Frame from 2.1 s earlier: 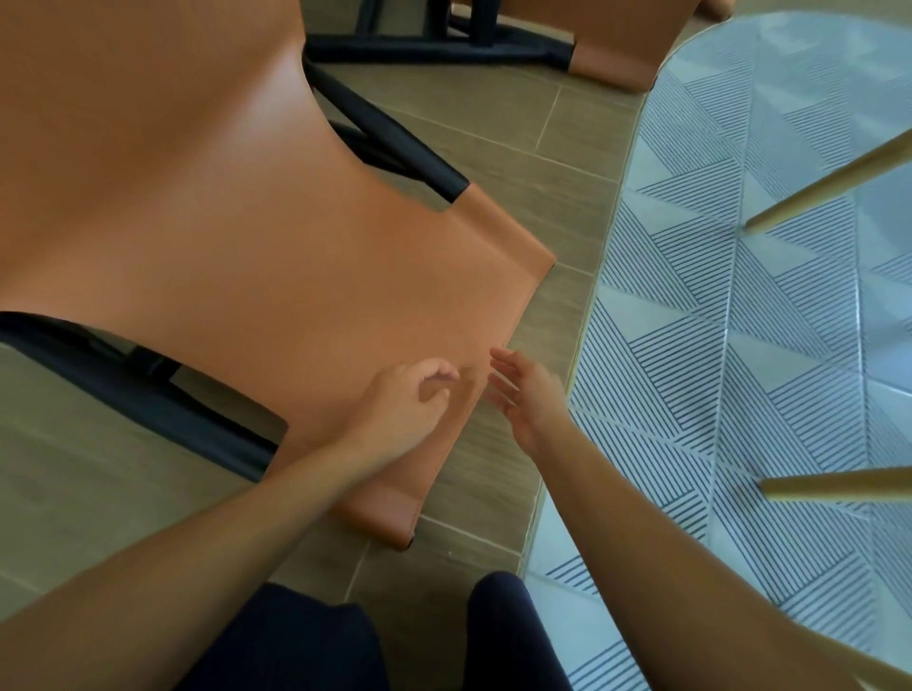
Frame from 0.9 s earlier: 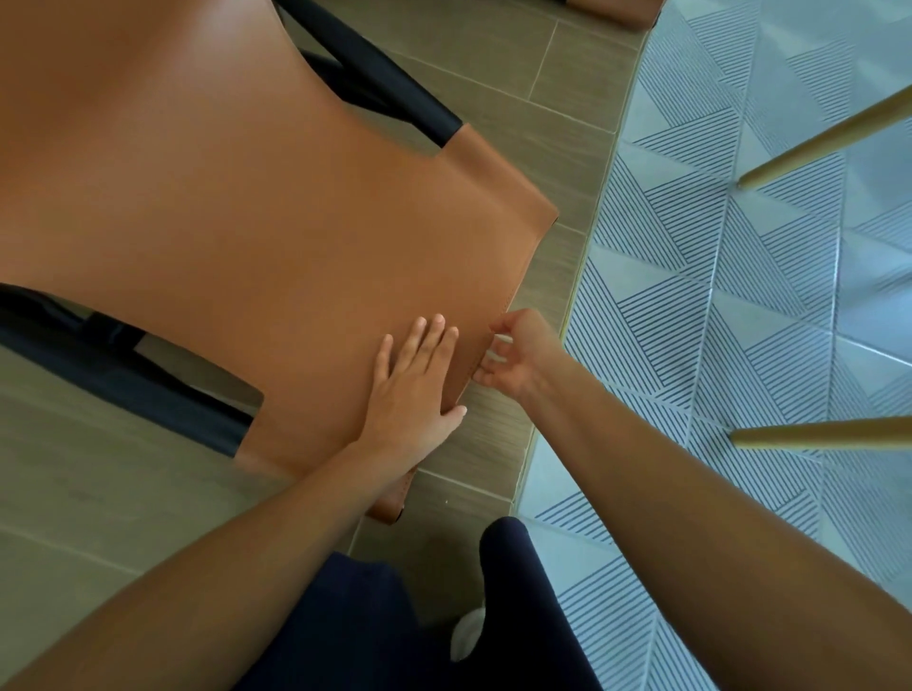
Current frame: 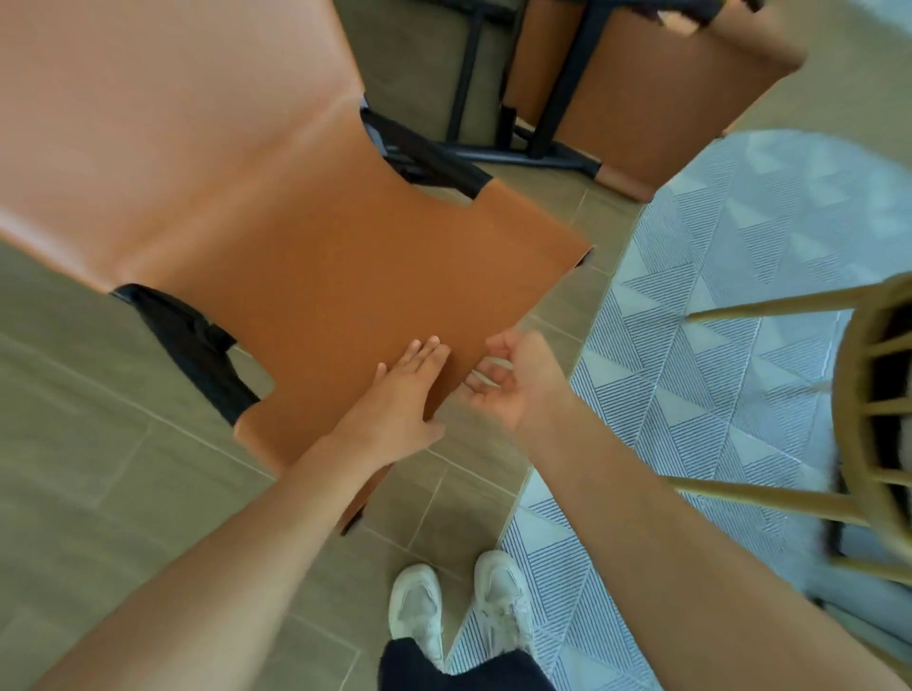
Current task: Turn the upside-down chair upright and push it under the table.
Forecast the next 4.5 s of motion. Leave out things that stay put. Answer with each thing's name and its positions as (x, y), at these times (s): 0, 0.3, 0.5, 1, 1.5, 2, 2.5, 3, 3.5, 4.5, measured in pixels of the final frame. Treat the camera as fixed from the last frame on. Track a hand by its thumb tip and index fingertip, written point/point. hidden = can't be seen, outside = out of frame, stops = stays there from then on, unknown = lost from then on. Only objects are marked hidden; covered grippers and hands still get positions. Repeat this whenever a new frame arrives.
orange leather chair with black frame: (271, 221) (104, 42) outside outside outside outside outside outside outside outside
left hand: (437, 412)/(441, 331) (339, 306)/(358, 214) (219, 204)/(227, 146) outside outside outside outside outside outside outside
right hand: (477, 345)/(477, 339) (415, 171)/(389, 206) (303, 93)/(299, 99) outside outside outside outside outside outside outside

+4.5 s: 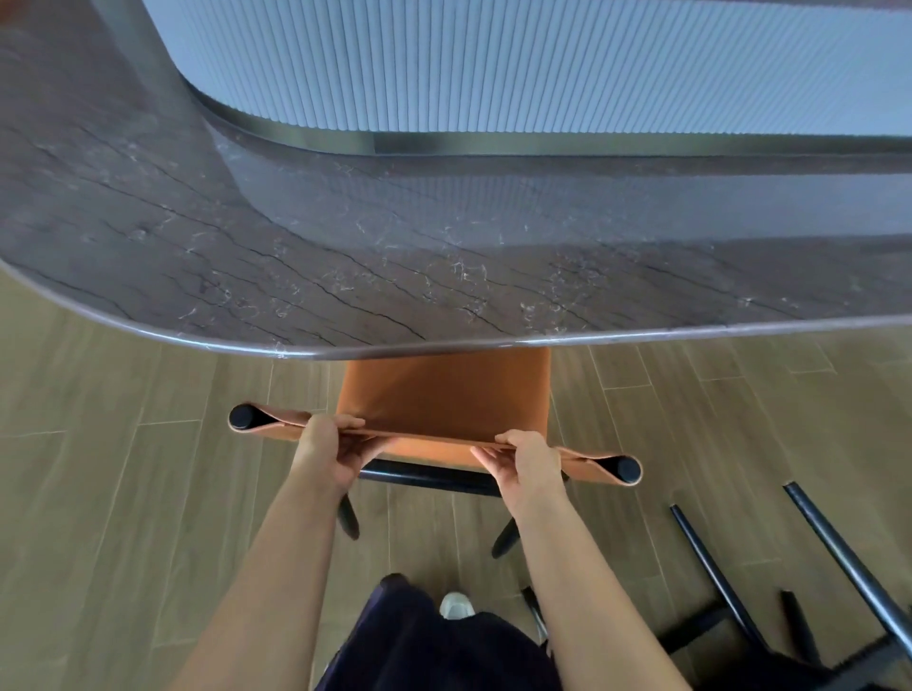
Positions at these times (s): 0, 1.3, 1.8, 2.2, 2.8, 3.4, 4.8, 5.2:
orange leather chair with black frame: (442, 425) (440, 368) (450, 365) (439, 405) (441, 394) (446, 394) (454, 441) (454, 441)
left hand: (363, 433)/(362, 415) (379, 356)/(378, 344) (389, 353)/(388, 343) (394, 422)/(391, 410) (398, 406)/(395, 391) (404, 392)/(403, 387) outside outside
right hand: (493, 444)/(504, 429) (511, 352)/(517, 342) (518, 351)/(525, 343) (521, 419)/(532, 406) (519, 401)/(526, 388) (515, 386)/(520, 388) outside outside

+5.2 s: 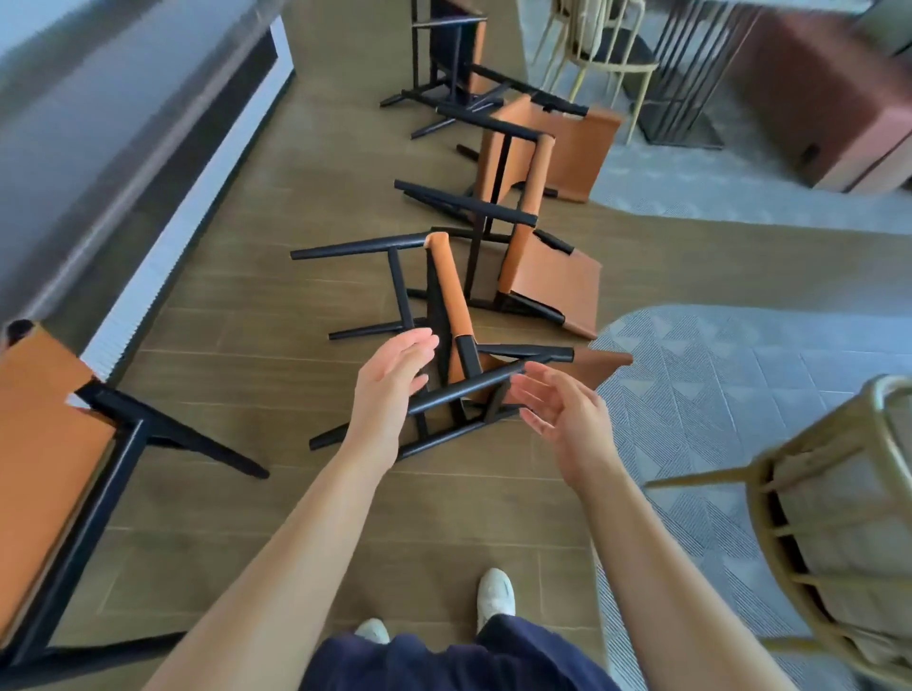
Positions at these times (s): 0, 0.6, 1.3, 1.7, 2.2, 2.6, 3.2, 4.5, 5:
orange leather chair with black frame: (459, 349) (459, 349) (459, 349) (459, 349) (459, 349) (459, 349) (469, 352) (456, 332) (427, 309)
left hand: (433, 342)/(435, 325) (634, 292)/(636, 284) (693, 239)/(707, 237) (714, 258)/(728, 251) (664, 308)/(675, 296) (630, 348)/(639, 336) (623, 366)/(620, 357) (610, 328)/(610, 328) (583, 285)/(589, 281)
right hand: (542, 375)/(522, 369) (713, 349)/(692, 342) (753, 293)/(737, 285) (746, 290)/(734, 284) (697, 330)/(686, 324) (654, 356)/(646, 350) (629, 362)/(621, 362) (617, 333)/(611, 331) (592, 292)/(580, 294)

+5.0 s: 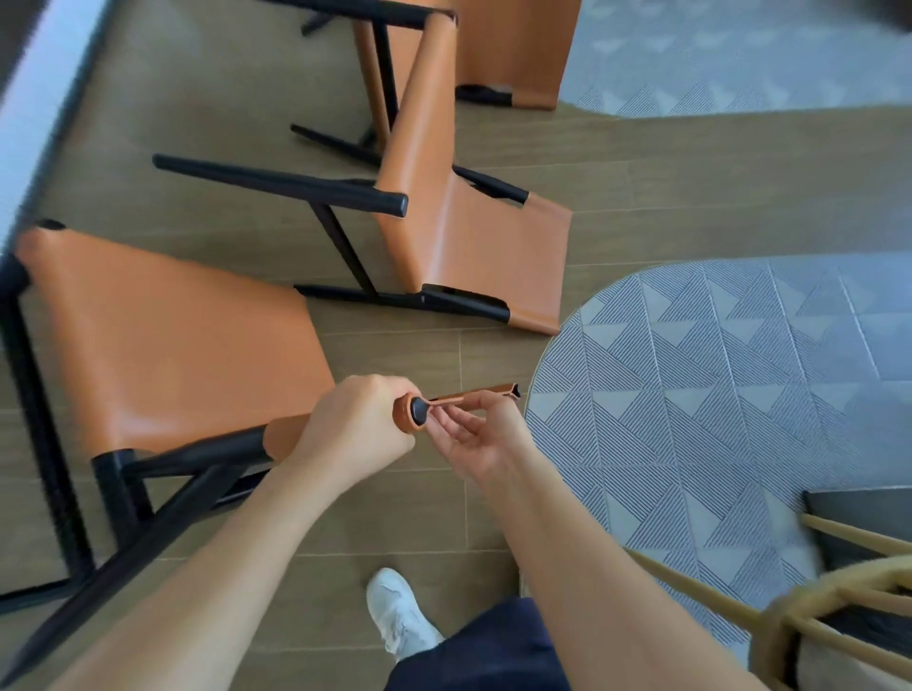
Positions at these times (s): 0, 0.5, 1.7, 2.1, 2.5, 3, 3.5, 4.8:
orange leather chair with black frame: (221, 399) (143, 416) (21, 463) (14, 489) (64, 520) (63, 517) (61, 514) outside
left hand: (410, 419)/(424, 407) outside/(28, 467) outside outside outside outside outside outside
right hand: (449, 407)/(433, 403) (212, 397)/(229, 405) outside outside outside outside outside outside

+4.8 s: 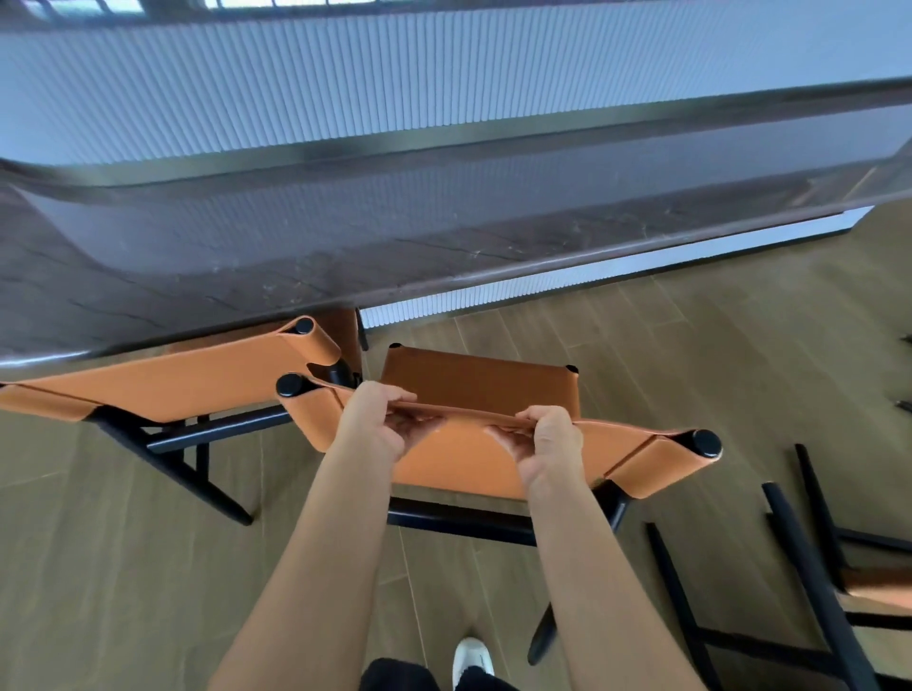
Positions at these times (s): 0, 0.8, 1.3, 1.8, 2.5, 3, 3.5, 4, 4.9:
orange leather chair with black frame: (477, 435) (478, 382) (485, 337) (475, 291) (482, 310) (478, 325) (472, 331) stops
left hand: (416, 403)/(418, 398) (432, 316)/(433, 315) (438, 257)/(446, 248) (438, 241)/(436, 231) (454, 284)/(447, 275) (444, 308)/(439, 299) (435, 312)/(435, 310) (460, 320)/(461, 317) (772, 523)/(789, 514)
right hand: (514, 424)/(522, 409) (522, 338)/(525, 329) (523, 266)/(526, 267) (512, 236)/(513, 235) (523, 268)/(531, 265) (514, 293)/(526, 287) (514, 302)/(517, 309) (546, 315)/(542, 312) outside/(884, 644)

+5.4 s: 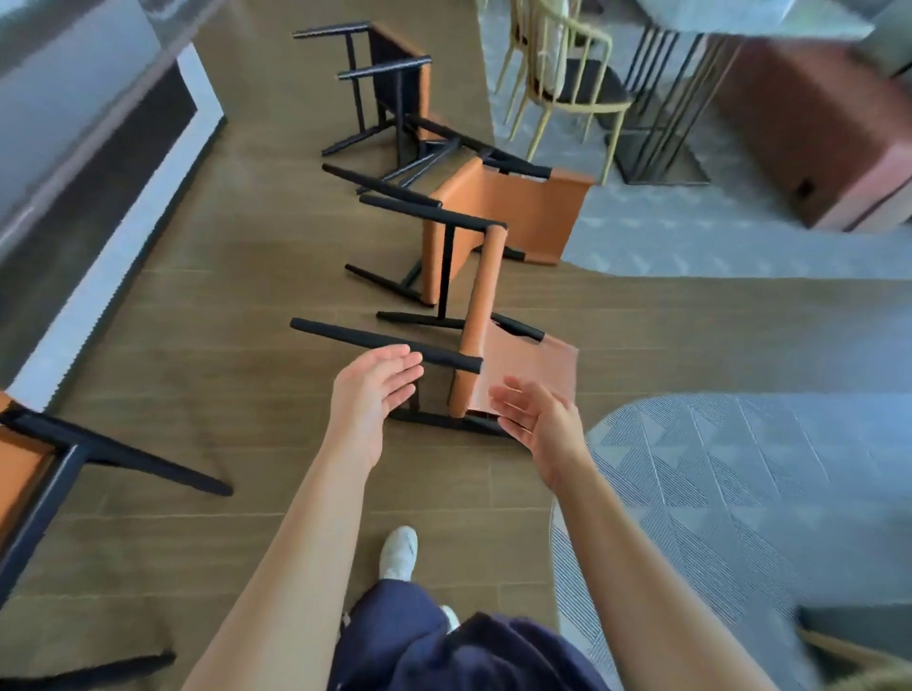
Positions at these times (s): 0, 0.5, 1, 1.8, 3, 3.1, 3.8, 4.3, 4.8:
left hand: (402, 360)/(409, 349) (564, 285)/(574, 276) (665, 247)/(678, 238) (740, 194)/(749, 182) (731, 164)/(735, 150) (735, 170)/(735, 157) (695, 245)/(688, 237) (609, 332)/(606, 327) (572, 362)/(572, 358)
right hand: (520, 386)/(501, 382) (654, 338)/(638, 329) (748, 282)/(732, 271) (830, 208)/(815, 205) (741, 123)/(733, 130) (739, 132)/(730, 139) (686, 207)/(677, 216) (608, 308)/(604, 313) (570, 352)/(568, 357)

